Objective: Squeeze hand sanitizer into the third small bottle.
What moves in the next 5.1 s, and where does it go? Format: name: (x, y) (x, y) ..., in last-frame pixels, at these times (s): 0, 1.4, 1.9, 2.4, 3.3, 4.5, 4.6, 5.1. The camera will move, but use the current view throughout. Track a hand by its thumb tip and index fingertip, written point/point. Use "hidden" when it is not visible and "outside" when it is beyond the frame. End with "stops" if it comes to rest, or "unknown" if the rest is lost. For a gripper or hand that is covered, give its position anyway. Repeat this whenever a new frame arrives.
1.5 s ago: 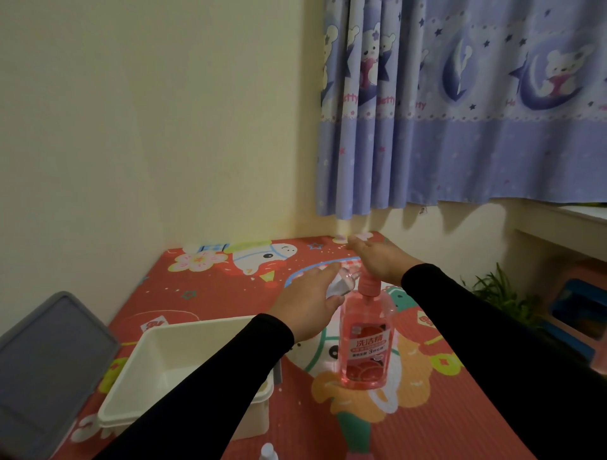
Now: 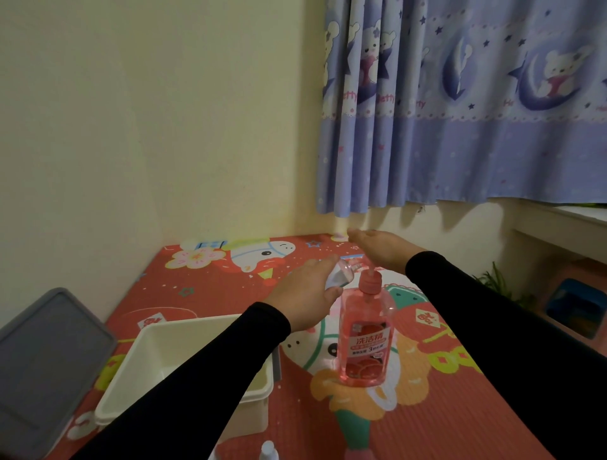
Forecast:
right hand: (350, 227)/(349, 240) (349, 236)/(345, 251) (349, 233)/(343, 251) (347, 232)/(342, 253) (351, 223)/(346, 244) (352, 229)/(351, 244) (352, 235)/(348, 247) (355, 235)/(353, 240)

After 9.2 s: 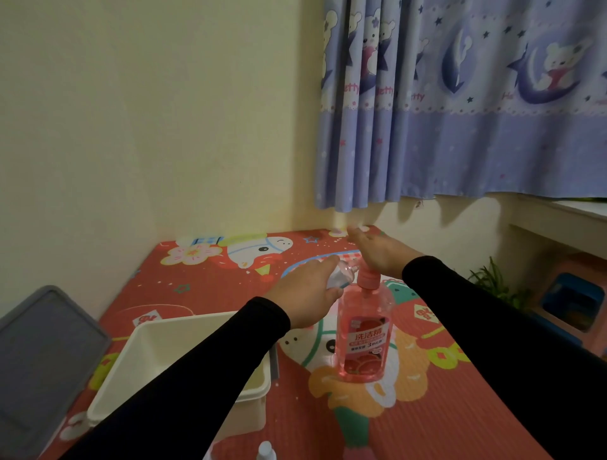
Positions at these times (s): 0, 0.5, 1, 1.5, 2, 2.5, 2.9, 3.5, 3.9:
right hand: (358, 228)/(352, 232) (356, 232)/(351, 233) (349, 230)/(346, 237) (351, 226)/(348, 237) (351, 225)/(346, 236) (352, 219)/(349, 235) (353, 216)/(350, 234) (351, 212)/(346, 233) (354, 226)/(350, 234)

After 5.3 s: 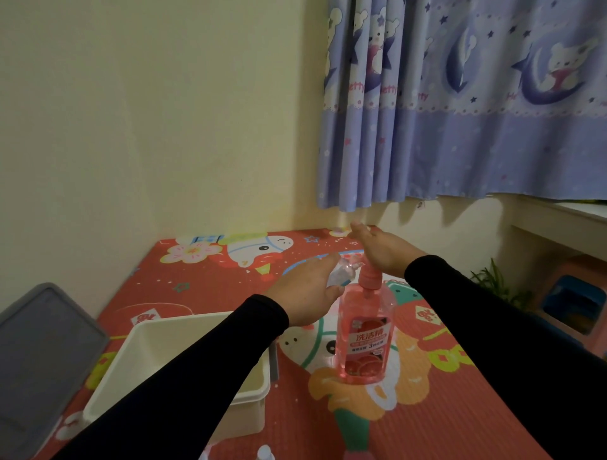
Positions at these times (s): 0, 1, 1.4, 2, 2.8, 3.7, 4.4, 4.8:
small clear bottle with blue and white label: (340, 275) (341, 270) (340, 276) (341, 273) (341, 275) (338, 275) (308, 277) (267, 294)
left hand: (343, 283)/(341, 256) (345, 277)/(341, 245) (345, 284)/(340, 252) (346, 280)/(341, 248) (347, 283)/(342, 256) (345, 282)/(343, 259) (324, 281)/(316, 258) (287, 295)/(275, 270)
right hand: (356, 226)/(355, 232) (354, 211)/(353, 232) (357, 225)/(358, 237) (355, 219)/(351, 233) (355, 219)/(349, 238) (355, 213)/(352, 237) (357, 200)/(361, 227) (344, 221)/(341, 233)

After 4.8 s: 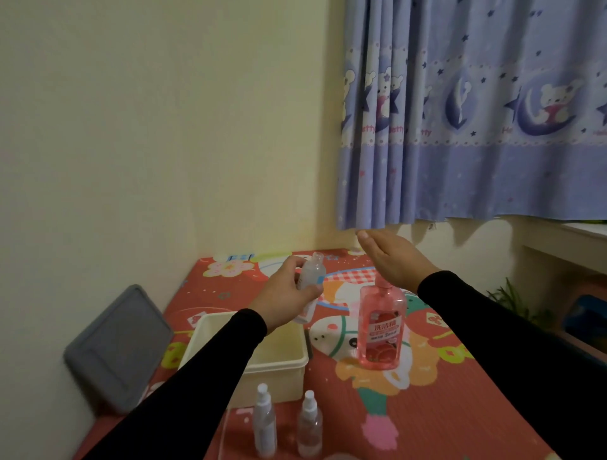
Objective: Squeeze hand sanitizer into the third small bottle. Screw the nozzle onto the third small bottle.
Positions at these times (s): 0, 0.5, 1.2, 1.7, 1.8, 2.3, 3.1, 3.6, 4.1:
small clear bottle with blue and white label: (309, 284) (254, 329) (162, 397) (138, 417) (138, 418) (143, 409) (177, 404) (192, 391) (204, 384)
white spray nozzle with dip tube: hidden outside outside outside outside (166, 443) (216, 293) (204, 326) (208, 340)
left hand: (323, 283)/(314, 267) (269, 331)/(259, 308) (180, 396)/(164, 365) (158, 416)/(142, 383) (160, 419)/(144, 386) (163, 406)/(147, 375) (196, 407)/(185, 370) (212, 399)/(203, 360) (219, 385)/(219, 352)
right hand: (362, 232)/(359, 243) (319, 294)/(314, 280) (198, 440)/(195, 410) outside outside (174, 441)/(162, 423) (220, 293)/(217, 272) (207, 327)/(200, 316) (214, 337)/(200, 334)

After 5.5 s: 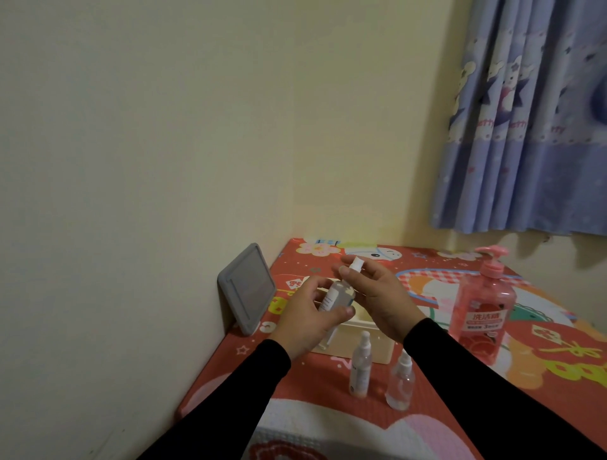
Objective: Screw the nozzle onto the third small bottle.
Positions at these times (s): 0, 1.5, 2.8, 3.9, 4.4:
left hand: (354, 306)/(338, 285) (357, 307)/(344, 288) (353, 308)/(337, 294) (349, 302)/(351, 292) (346, 300)/(351, 290)
right hand: (340, 269)/(338, 262) (342, 270)/(337, 267) (338, 265)/(340, 284) (346, 268)/(340, 281) (348, 268)/(336, 269)

